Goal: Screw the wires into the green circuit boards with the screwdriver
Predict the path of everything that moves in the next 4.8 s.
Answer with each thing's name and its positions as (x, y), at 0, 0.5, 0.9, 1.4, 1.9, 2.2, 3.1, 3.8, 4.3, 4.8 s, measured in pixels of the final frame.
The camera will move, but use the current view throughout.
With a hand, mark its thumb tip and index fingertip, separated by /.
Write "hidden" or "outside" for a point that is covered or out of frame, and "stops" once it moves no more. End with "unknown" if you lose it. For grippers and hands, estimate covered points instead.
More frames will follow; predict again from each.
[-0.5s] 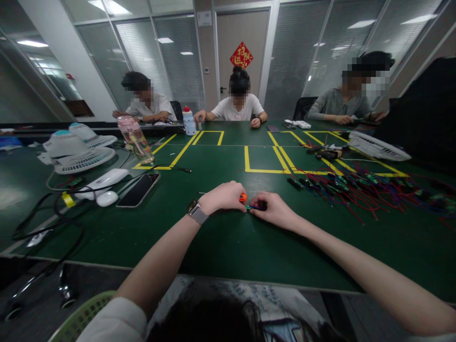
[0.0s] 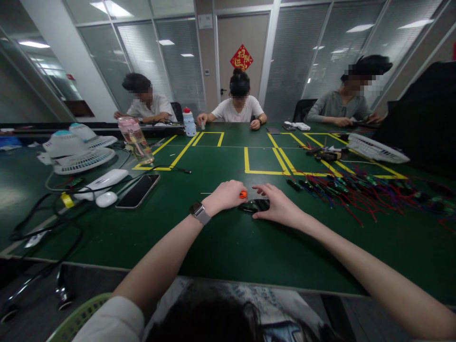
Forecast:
orange-handled screwdriver: (243, 195) (242, 190) (246, 182) (257, 197) (247, 196) stops
green circuit board with wires: (253, 205) (260, 198) (288, 183) (289, 182) (287, 182) hidden hidden hidden hidden hidden
left hand: (247, 200)/(245, 199) (247, 195)/(247, 195) (248, 180)/(250, 174) (261, 203)/(266, 192) (192, 177)/(186, 174) (152, 188)/(147, 183) (122, 202)/(127, 191) (128, 207)/(120, 188) (135, 210)/(137, 199) (135, 211)/(134, 200)
right hand: (254, 216)/(251, 190) (260, 198)/(261, 198) (288, 184)/(292, 187) (286, 182)/(292, 184) (280, 180)/(281, 182) (276, 182)/(275, 184) (277, 206)/(273, 198) stops

